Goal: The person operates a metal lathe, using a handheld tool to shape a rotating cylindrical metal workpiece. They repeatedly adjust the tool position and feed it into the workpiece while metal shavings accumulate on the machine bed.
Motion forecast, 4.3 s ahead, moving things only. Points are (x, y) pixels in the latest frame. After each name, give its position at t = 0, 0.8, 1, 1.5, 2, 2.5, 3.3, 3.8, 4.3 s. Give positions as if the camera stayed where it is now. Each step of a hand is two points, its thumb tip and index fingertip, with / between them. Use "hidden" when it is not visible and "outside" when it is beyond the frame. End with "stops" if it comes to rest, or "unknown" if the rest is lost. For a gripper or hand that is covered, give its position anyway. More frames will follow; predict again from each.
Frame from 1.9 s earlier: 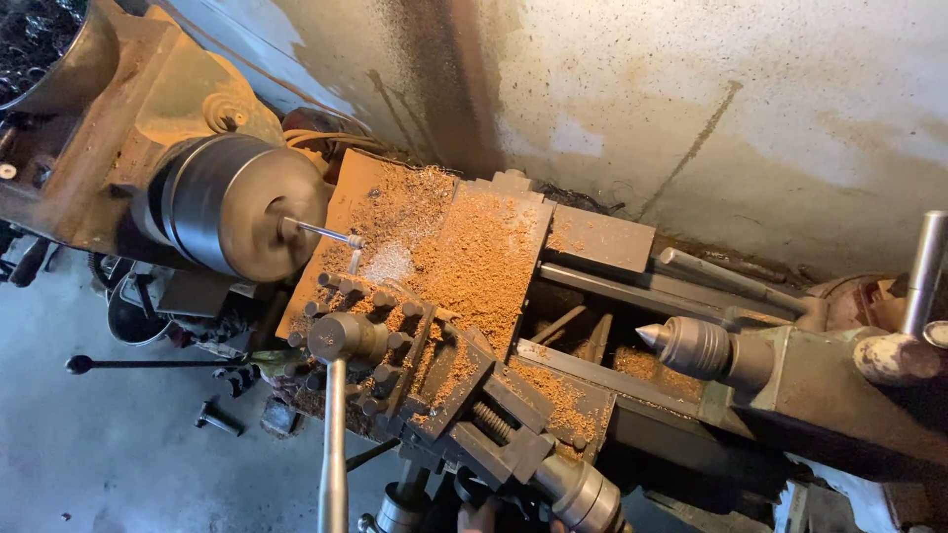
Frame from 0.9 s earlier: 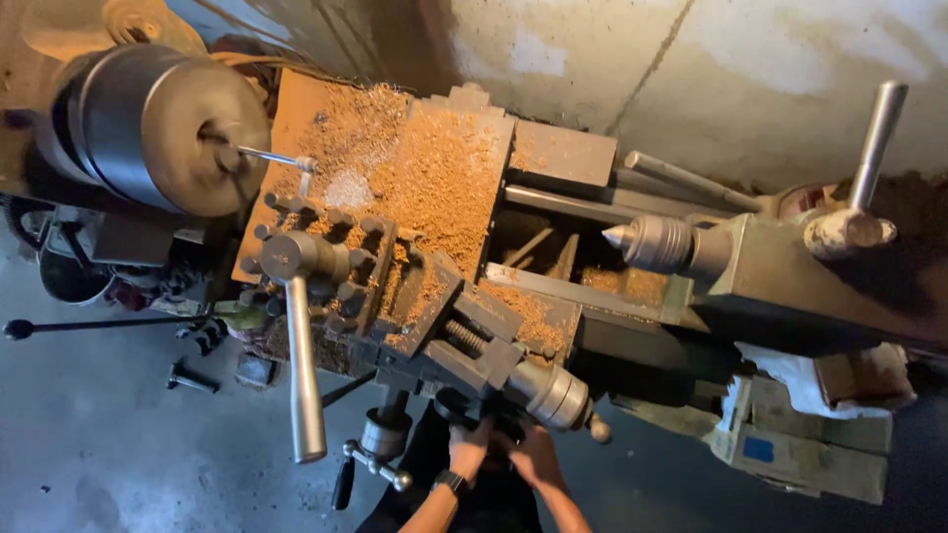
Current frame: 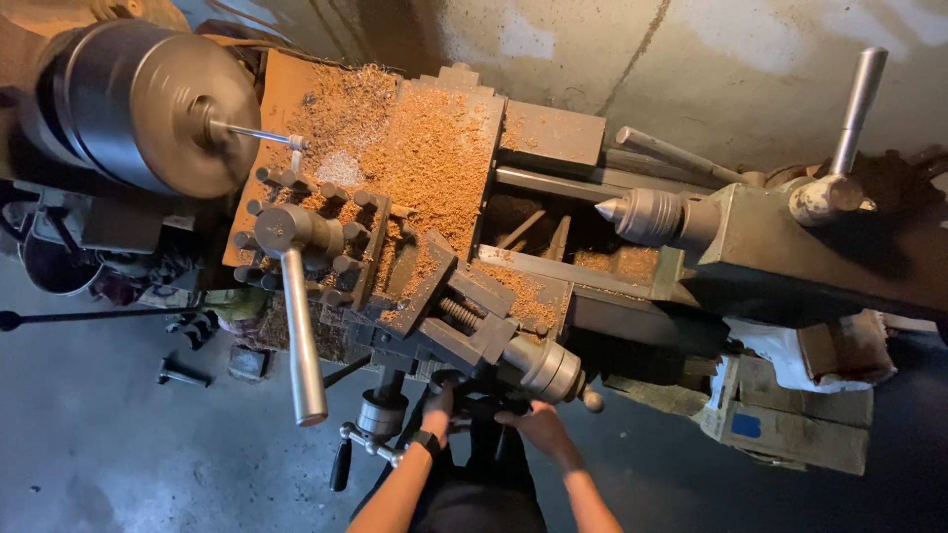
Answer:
left hand: (452, 381)/(465, 393) (454, 384)/(457, 399) (446, 377)/(455, 385) (437, 386)/(449, 401) (376, 430)/(346, 405) (391, 438)/(364, 413) (437, 417)/(429, 390) (460, 410)/(459, 404) (480, 412)/(476, 395)
right hand: (499, 420)/(513, 407) (506, 418)/(510, 404) (506, 418)/(511, 397) (481, 418)/(495, 407) (456, 409)/(481, 397) (432, 401)/(458, 398) (509, 396)/(507, 394) (518, 394)/(521, 392) (501, 388)/(500, 399)

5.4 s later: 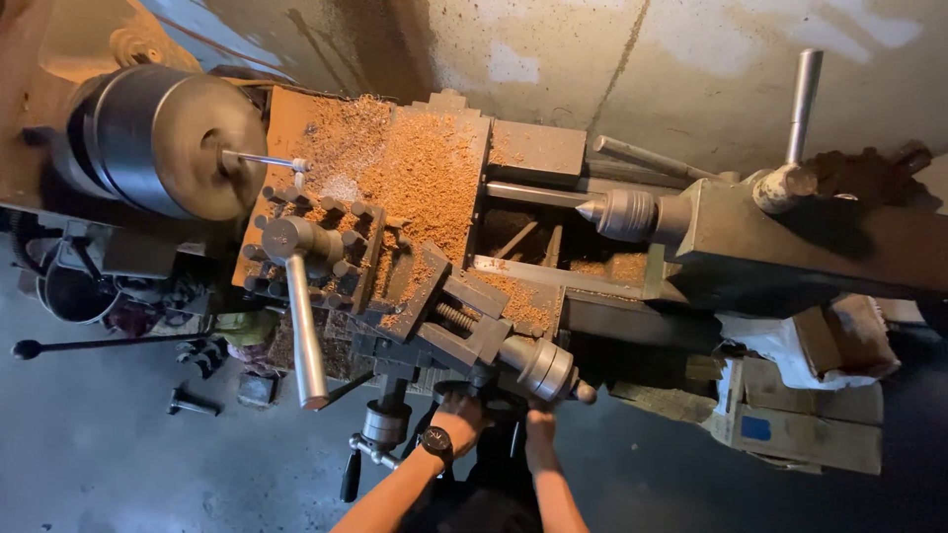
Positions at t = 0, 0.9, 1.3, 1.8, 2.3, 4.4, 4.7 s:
left hand: (491, 424)/(478, 408) (470, 416)/(471, 397) (488, 419)/(480, 398) (500, 424)/(493, 407) (477, 423)/(475, 400) (512, 430)/(505, 417) (518, 454)/(521, 420)
right hand: (517, 398)/(515, 409) (533, 399)/(531, 416) (532, 405)/(529, 422) (518, 401)/(514, 410) (526, 410)/(519, 410) (540, 477)/(531, 470) (498, 439)/(493, 436)

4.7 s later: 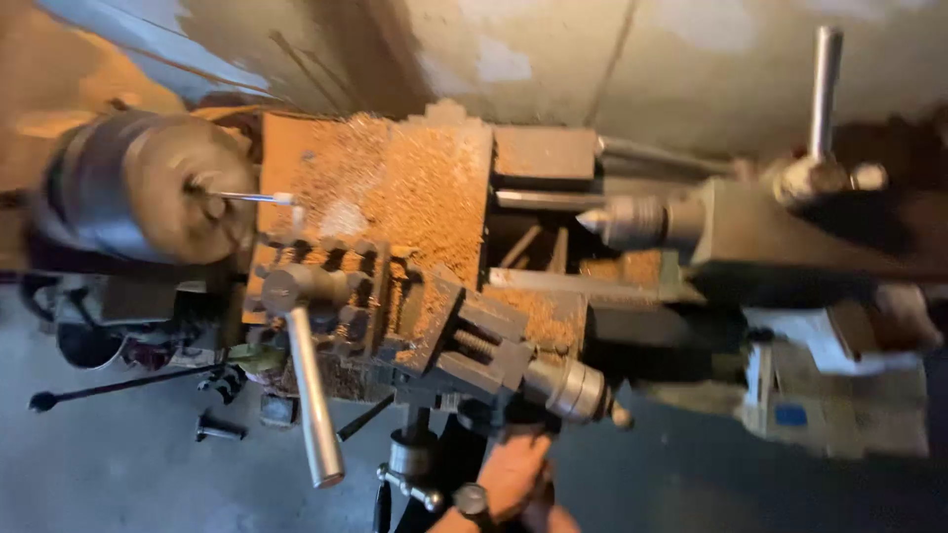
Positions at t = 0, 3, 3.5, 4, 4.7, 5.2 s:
black carriage handwheel: (508, 419) hidden (466, 407) stops
small slotted metal ring: hidden outside (106, 303) (309, 250) (282, 205) hidden
left hand: (549, 470)/(549, 434) outside (88, 314)/(111, 278) (230, 252)/(205, 208) (260, 201)/(255, 181) (246, 197)/(248, 178)

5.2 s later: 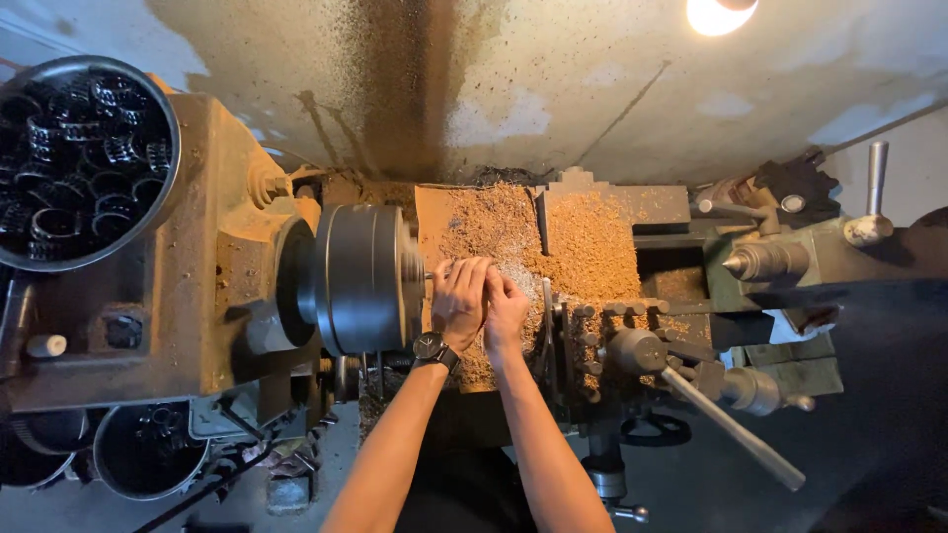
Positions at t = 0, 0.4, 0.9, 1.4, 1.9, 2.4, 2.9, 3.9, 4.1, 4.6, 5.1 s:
small slotted metal ring: hidden hidden hidden hidden hidden hidden hidden hidden hidden (491, 282) (511, 341)
left hand: (487, 276)/(487, 257) (488, 275)/(488, 256) (485, 276)/(486, 258) (489, 272)/(487, 256) (486, 273)/(486, 257) (489, 275)/(489, 256) (487, 275)/(487, 255) (488, 276)/(488, 257) (489, 275)/(490, 256) (490, 292)/(486, 262) (478, 342)/(497, 346)
right hand: (494, 271)/(485, 271) (493, 272)/(484, 273) (494, 268)/(483, 271) (493, 273)/(484, 269) (492, 270)/(482, 270) (493, 271)/(484, 274) (492, 268)/(483, 276) (492, 269)/(484, 271) (494, 270)/(484, 273) (504, 267)/(494, 277) (504, 350)/(521, 323)

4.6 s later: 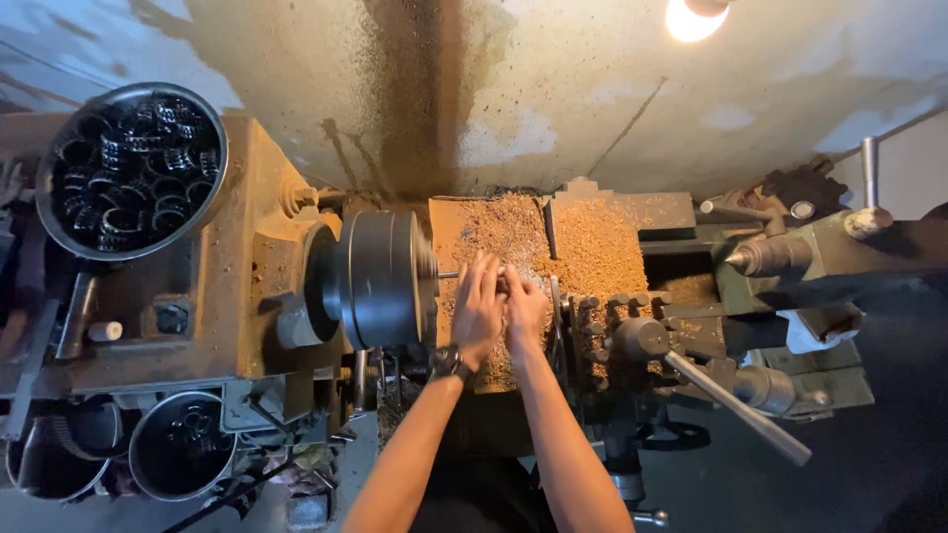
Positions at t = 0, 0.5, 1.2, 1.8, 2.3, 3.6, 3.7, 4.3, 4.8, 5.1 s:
small slotted metal ring: (501, 281) (519, 331) (509, 330) (499, 274) (503, 270) hidden hidden hidden hidden hidden
left hand: (499, 290)/(495, 261) (489, 337)/(507, 341) (500, 331)/(504, 323) (496, 275)/(498, 260) stops
right hand: (513, 269)/(504, 279) (513, 341)/(528, 314) (525, 325)/(522, 314) (505, 277)/(498, 271) (502, 272)/(494, 273) stops

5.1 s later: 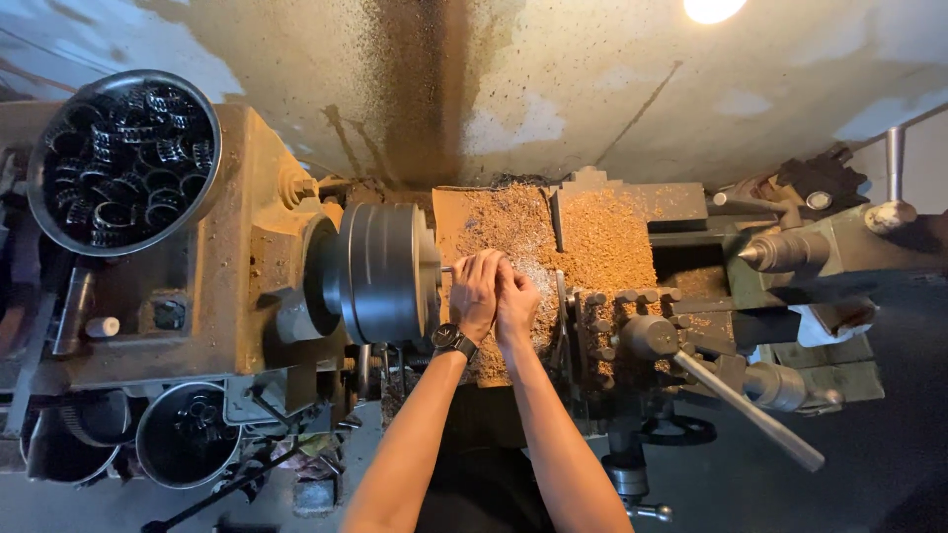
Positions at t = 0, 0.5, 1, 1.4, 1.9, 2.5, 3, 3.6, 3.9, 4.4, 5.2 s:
small slotted metal ring: hidden hidden hidden hidden hidden hidden hidden hidden (505, 281) (522, 369) hidden
left hand: (499, 269)/(499, 251) (500, 268)/(501, 252) (500, 270)/(500, 253) (501, 268)/(500, 255) (501, 268)/(500, 255) (499, 272)/(500, 254) (500, 270)/(500, 254) (501, 273)/(502, 255) (500, 305)/(499, 278) (491, 384)/(493, 370) (277, 485)/(271, 478)
right hand: (506, 263)/(496, 270) (509, 263)/(498, 266) (506, 267)/(495, 267) (504, 267)/(496, 274) (508, 267)/(498, 265) (508, 262)/(496, 272) (507, 266)/(495, 268) (510, 268)/(501, 273) (520, 269)/(512, 273) (510, 384)/(529, 351) (527, 379)/(531, 340)

